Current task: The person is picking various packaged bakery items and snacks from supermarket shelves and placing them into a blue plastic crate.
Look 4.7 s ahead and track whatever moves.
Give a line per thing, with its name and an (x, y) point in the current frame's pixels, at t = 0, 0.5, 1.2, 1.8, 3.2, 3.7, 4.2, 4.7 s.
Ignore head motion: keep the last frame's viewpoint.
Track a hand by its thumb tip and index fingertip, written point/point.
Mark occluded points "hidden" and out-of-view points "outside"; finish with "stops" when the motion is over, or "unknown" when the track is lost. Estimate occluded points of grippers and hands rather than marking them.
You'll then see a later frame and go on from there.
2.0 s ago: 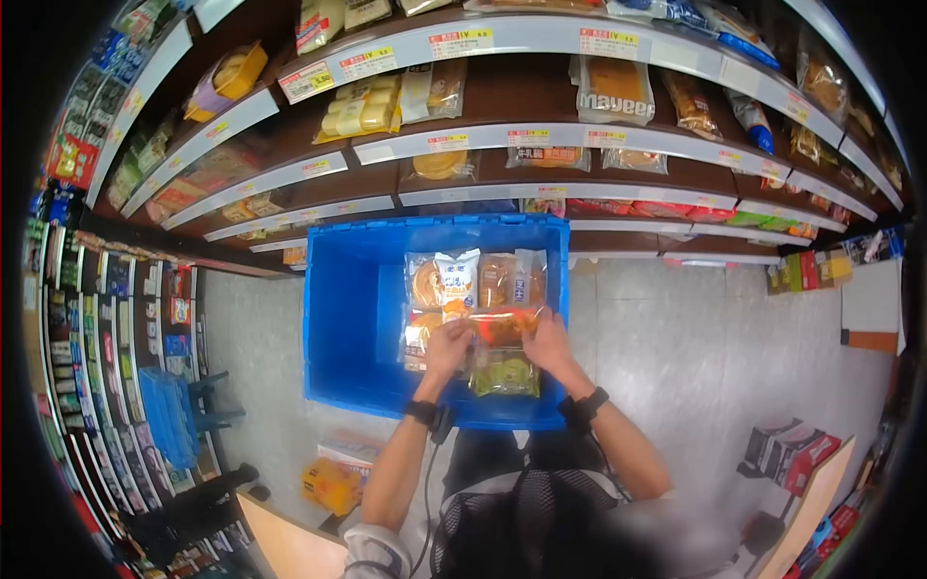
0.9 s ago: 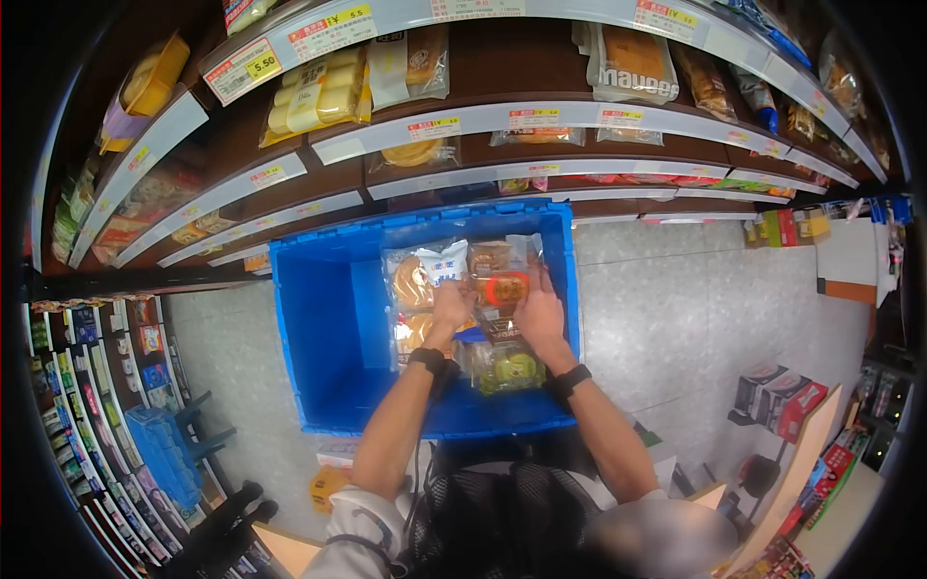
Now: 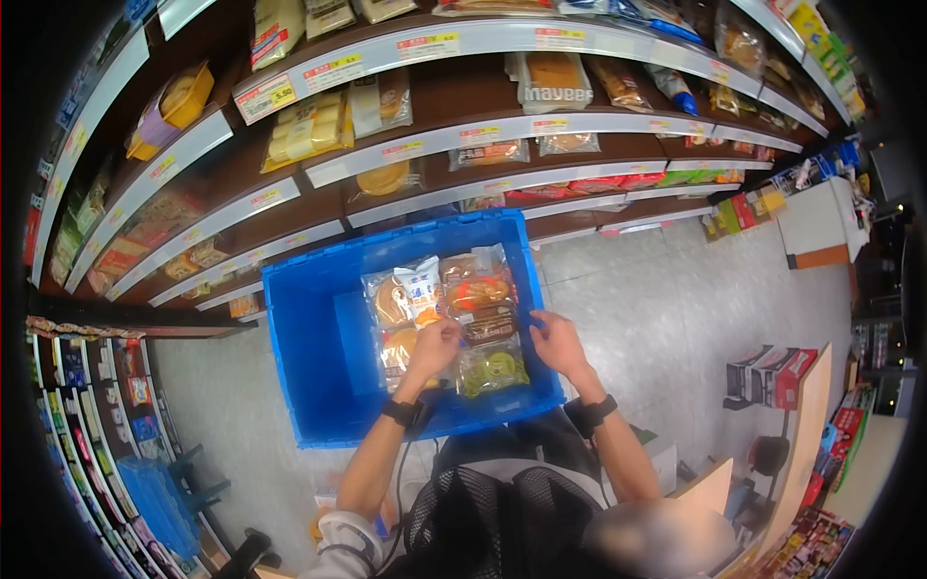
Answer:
left hand: (458, 331)/(457, 323) (508, 360)/(507, 353) (667, 350)/(664, 342) (721, 280)/(718, 276) (774, 208)/(771, 206) (769, 169)/(766, 168) (757, 158)/(751, 153) (767, 158)/(762, 155)
right hand: (535, 325)/(535, 310) (584, 340)/(579, 328) (721, 340)/(716, 329) (759, 289)/(754, 283) (795, 210)/(790, 206) (791, 181)/(786, 174) (768, 159)/(764, 153) (771, 155)/(767, 150)

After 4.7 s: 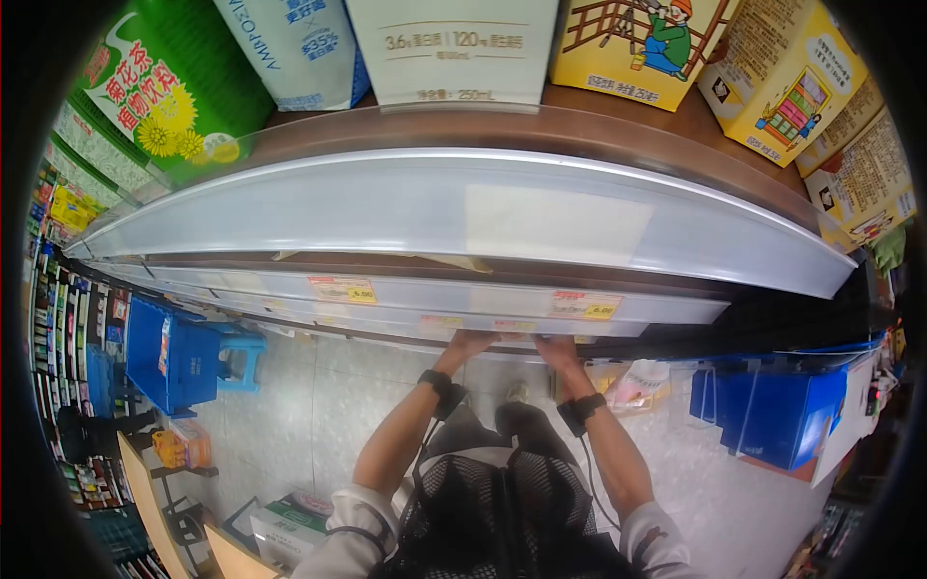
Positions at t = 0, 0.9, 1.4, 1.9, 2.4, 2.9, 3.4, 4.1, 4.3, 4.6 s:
pink-label wrapped round pastry: hidden (434, 398) (370, 465) (285, 474) (193, 439) (160, 402) (150, 376) (157, 345) (158, 335) (164, 327)
left hand: (502, 331)/(498, 322) (419, 401)/(420, 383) (357, 467)/(359, 452) (275, 475)/(276, 460) (189, 445)/(191, 432) (155, 405)/(156, 394) (147, 383)/(149, 375) (154, 347)/(157, 338) (158, 337)/(161, 328) (162, 329)/(166, 319)
right hand: (530, 325)/(536, 312) (445, 412)/(457, 396) (379, 474)/(398, 449) (290, 483)/(305, 460) (197, 445)/(201, 436) (162, 404)/(166, 397) (148, 379)/(155, 363) (155, 351)/(162, 339) (154, 339)/(162, 328) (161, 331)/(170, 321)

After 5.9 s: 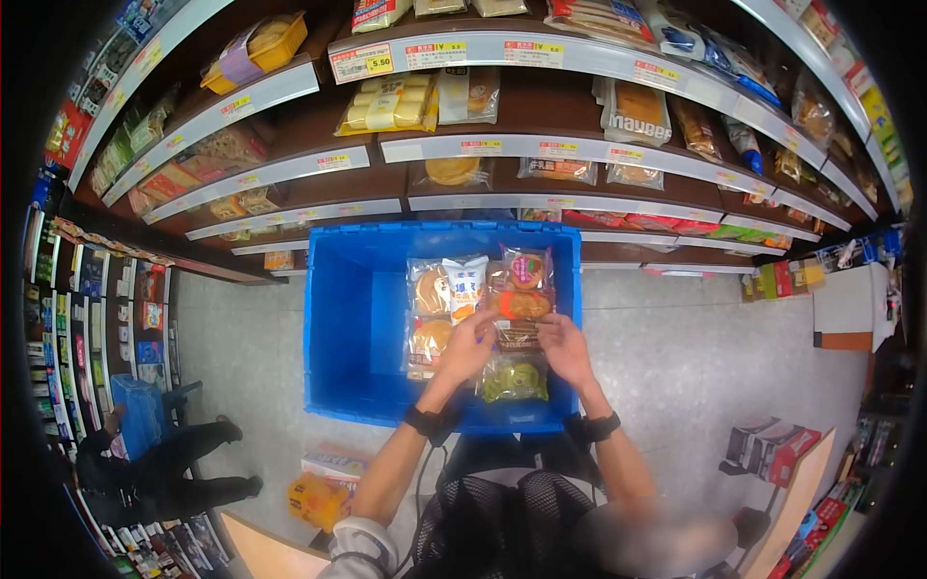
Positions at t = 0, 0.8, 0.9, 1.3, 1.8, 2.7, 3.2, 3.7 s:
left hand: (491, 329)/(494, 310) (524, 402)/(527, 385) (535, 421)/(538, 405) (524, 466)/(528, 451) (503, 470)/(506, 455) (282, 483)/(282, 471) (217, 424)/(218, 412) (199, 351)/(203, 340)
right hand: (541, 331)/(546, 313) (577, 405)/(575, 388) (592, 416)/(590, 399) (575, 445)/(573, 429) (563, 461)/(562, 447) (308, 475)/(308, 462) (223, 402)/(225, 395) (208, 338)/(211, 330)

